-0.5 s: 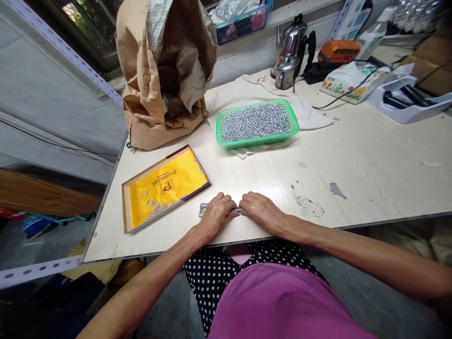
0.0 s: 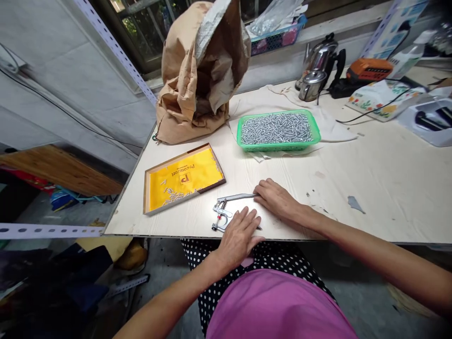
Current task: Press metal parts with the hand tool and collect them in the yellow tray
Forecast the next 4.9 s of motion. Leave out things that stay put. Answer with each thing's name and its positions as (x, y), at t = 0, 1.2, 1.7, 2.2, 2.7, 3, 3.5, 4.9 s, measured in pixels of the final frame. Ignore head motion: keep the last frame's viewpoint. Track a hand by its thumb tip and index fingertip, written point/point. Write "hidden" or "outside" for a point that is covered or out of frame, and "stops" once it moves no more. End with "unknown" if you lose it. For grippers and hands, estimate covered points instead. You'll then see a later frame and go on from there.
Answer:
silver hand press pliers: (230, 213) (227, 217) (228, 216) (229, 215) (241, 214) (242, 219) (239, 220) (230, 210)
small metal pin: hidden hidden hidden (214, 220) (219, 195) (245, 114) hidden hidden
left hand: (263, 239)/(262, 220) (262, 245)/(260, 228) (220, 236)/(224, 232) (212, 224)/(216, 220) (220, 194)/(223, 196) (239, 122)/(238, 109) (158, 181)/(160, 186) (222, 215)/(218, 222)
right hand: (256, 195)/(257, 195) (212, 222)/(217, 227) (223, 209)/(219, 208) (237, 198)/(227, 198) (245, 196)/(236, 197) (244, 199)/(234, 197) (255, 229)/(251, 226) (249, 215)/(246, 219)

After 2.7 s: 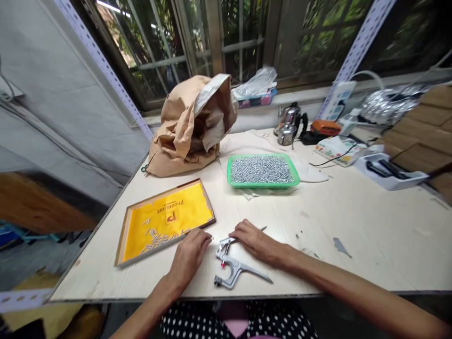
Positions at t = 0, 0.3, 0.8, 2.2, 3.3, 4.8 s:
silver hand press pliers: (234, 262) (235, 268) (232, 269) (222, 256) (221, 258) (228, 258)
small metal pin: (211, 238) (238, 162) hidden hidden hidden hidden
left hand: (212, 237)/(215, 239) (233, 169)/(232, 158) (142, 219)/(144, 224) (213, 262)/(208, 271) (217, 273)/(204, 277) (241, 267)/(236, 260)
right hand: (238, 239)/(228, 239) (237, 242)/(226, 240) (250, 281)/(245, 277) (242, 262)/(239, 268) (239, 265)/(238, 267) (246, 263)/(249, 263)

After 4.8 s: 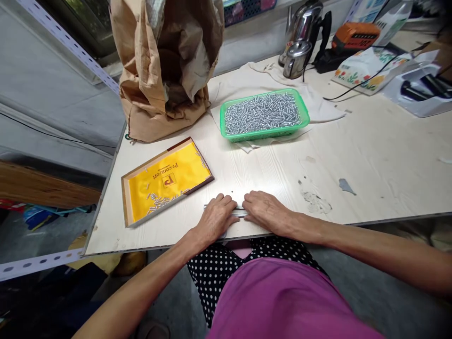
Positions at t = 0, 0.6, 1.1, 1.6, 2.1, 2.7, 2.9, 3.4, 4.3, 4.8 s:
silver hand press pliers: (227, 211) (216, 213) (221, 214) (222, 217) (222, 219) (220, 206) (221, 206) (222, 205) (223, 205) (226, 209)
small metal pin: hidden hidden (201, 219) (216, 169) (234, 104) hidden hidden hidden hidden hidden
left hand: (240, 216)/(235, 211) (244, 231)/(245, 221) (254, 234)/(254, 231) (198, 244)/(205, 234) (144, 188)/(147, 193) (210, 218)/(210, 220) (216, 214)/(215, 219) (219, 216)/(215, 223) (220, 217)/(215, 226) (239, 210)/(237, 187)
right hand: (245, 213)/(248, 213) (247, 203)/(247, 199) (248, 190)/(251, 192) (199, 223)/(199, 224) (234, 111)/(235, 113) (239, 204)/(238, 209) (240, 204)/(236, 209) (240, 202)/(236, 207) (241, 204)/(231, 184) (245, 210)/(231, 184)

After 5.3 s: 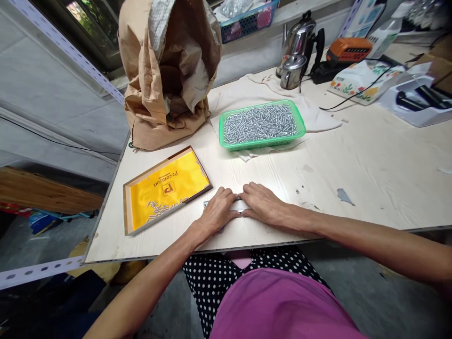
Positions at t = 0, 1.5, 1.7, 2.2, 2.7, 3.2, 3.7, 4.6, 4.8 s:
silver hand press pliers: (226, 208) (219, 220) (215, 221) (217, 224) (217, 219) (219, 218) (220, 218) (219, 226) (219, 226)
small metal pin: hidden hidden hidden hidden (186, 215) (208, 227) (208, 228) (210, 239) (210, 239)
left hand: (244, 210)/(239, 202) (244, 265)/(250, 256) (165, 217)/(169, 211) (146, 207)/(152, 209) (183, 219)/(185, 215) (211, 224)/(209, 228) (215, 226)/(208, 231) (218, 241)/(209, 244) (219, 242)/(208, 245)
right hand: (241, 210)/(244, 202) (207, 222)/(211, 223) (204, 223)/(208, 224) (197, 215)/(198, 217) (237, 168)/(243, 172) (237, 223)/(235, 223) (237, 221)/(235, 222) (237, 235)/(225, 198) (236, 231)/(223, 199)

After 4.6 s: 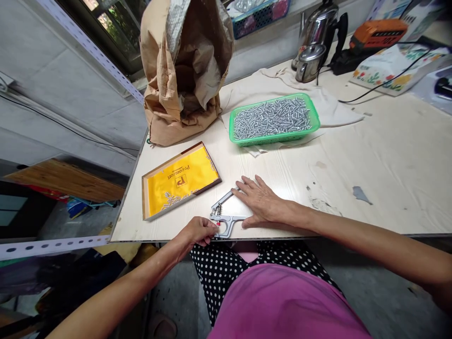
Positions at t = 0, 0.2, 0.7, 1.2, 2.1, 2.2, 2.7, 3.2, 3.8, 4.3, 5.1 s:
silver hand press pliers: (227, 217) (226, 217) (226, 217) (230, 213) (223, 216) (223, 216) (222, 214) (214, 213) (213, 219) (219, 217) (226, 216)
left hand: (225, 230)/(216, 233) (225, 231)/(215, 233) (224, 225)/(221, 220) (242, 221)/(244, 198) (251, 233)/(253, 219) (252, 233)/(254, 222) (247, 231)/(252, 230) (247, 234)/(252, 227) (154, 173)/(159, 176) (161, 173)/(164, 175) (221, 220)/(217, 226)
right hand: (243, 227)/(233, 191) (243, 223)/(231, 192) (242, 218)/(227, 196) (253, 221)/(247, 204) (248, 199)/(250, 198) (247, 196)/(249, 196) (217, 218)/(219, 218) (192, 220)/(193, 223) (247, 134)/(246, 124) (241, 224)/(233, 220) (248, 217)/(249, 223)

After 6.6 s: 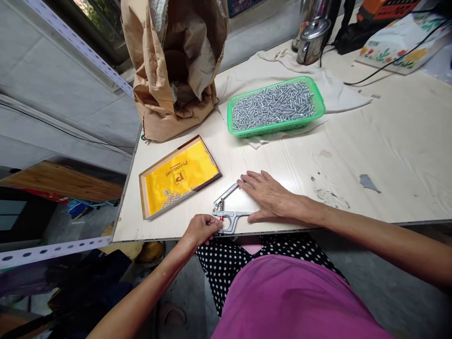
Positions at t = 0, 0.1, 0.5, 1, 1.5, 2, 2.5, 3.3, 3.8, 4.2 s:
silver hand press pliers: (230, 213) (230, 213) (230, 213) (234, 208) (233, 203) (227, 212) (227, 210) (227, 213) (227, 213) (230, 210)
small metal pin: (222, 224) (222, 224) (222, 224) hidden hidden hidden hidden (235, 95) hidden hidden
left hand: (225, 224)/(220, 229) (225, 224)/(220, 228) (223, 220)/(220, 225) (248, 217)/(248, 193) (254, 206)/(246, 207) (257, 224)/(259, 207) (267, 238)/(263, 218) (169, 195)/(175, 188) (165, 195)/(168, 198) (191, 209)/(193, 207)
right hand: (248, 220)/(238, 184) (248, 219)/(240, 184) (247, 215)/(246, 198) (258, 218)/(254, 197) (251, 203)/(257, 206) (253, 194)/(252, 189) (233, 197)/(232, 196) (236, 99)/(234, 102) (238, 192)/(232, 191) (242, 218)/(241, 218)

